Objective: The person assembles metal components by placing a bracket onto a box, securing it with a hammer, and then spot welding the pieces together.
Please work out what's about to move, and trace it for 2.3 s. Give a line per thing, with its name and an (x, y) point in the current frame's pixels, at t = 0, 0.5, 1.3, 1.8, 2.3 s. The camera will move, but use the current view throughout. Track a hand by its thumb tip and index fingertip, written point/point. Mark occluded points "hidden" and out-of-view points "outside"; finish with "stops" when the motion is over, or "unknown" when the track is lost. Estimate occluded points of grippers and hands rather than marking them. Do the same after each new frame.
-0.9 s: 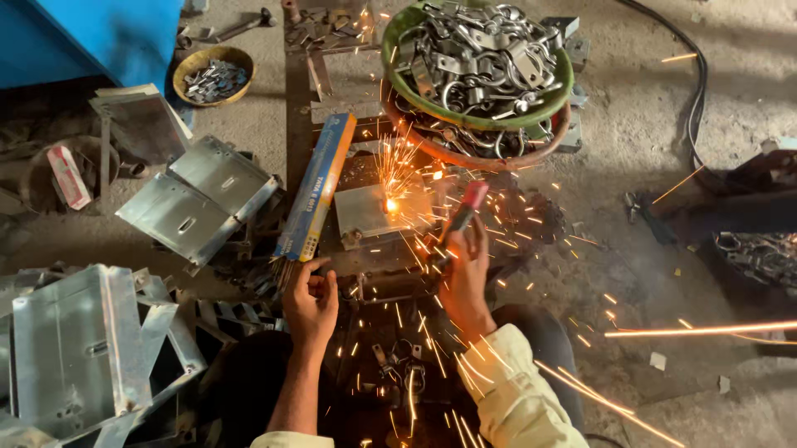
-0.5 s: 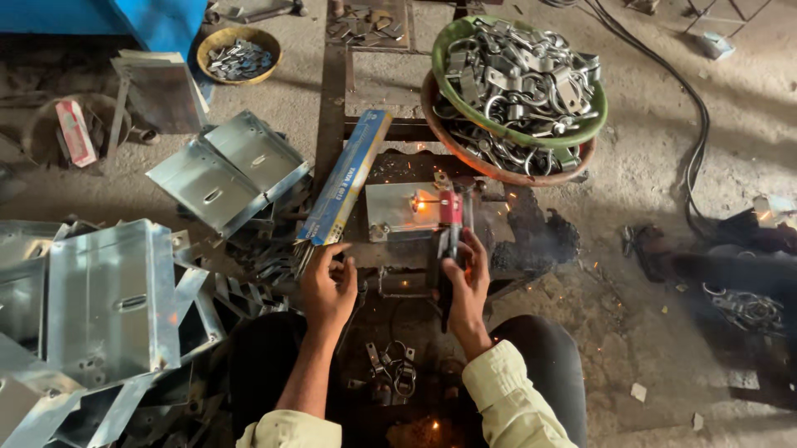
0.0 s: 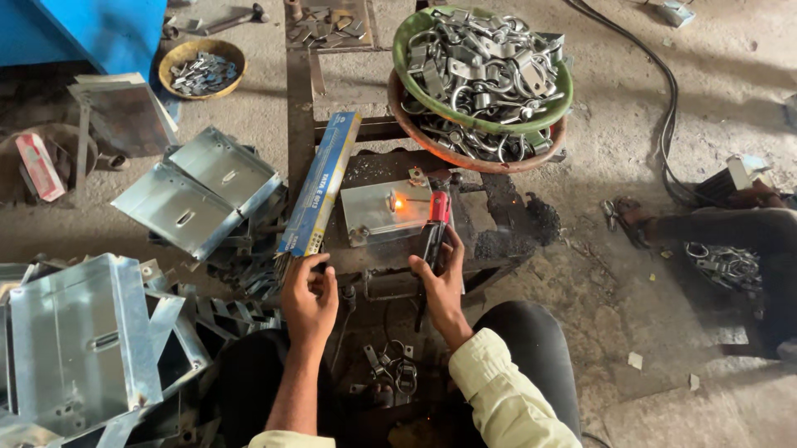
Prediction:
red and black welding electrode holder: (435, 233) (426, 237) (448, 224) (386, 253) (396, 245)
left hand: (331, 267)/(326, 256) (338, 270)/(334, 257) (336, 270)/(331, 259) (324, 270)/(317, 258) (315, 268)/(307, 259)
right hand: (413, 258)/(445, 226) (401, 261)/(434, 228) (443, 247)/(453, 222) (398, 277)/(400, 250) (406, 270)/(407, 244)

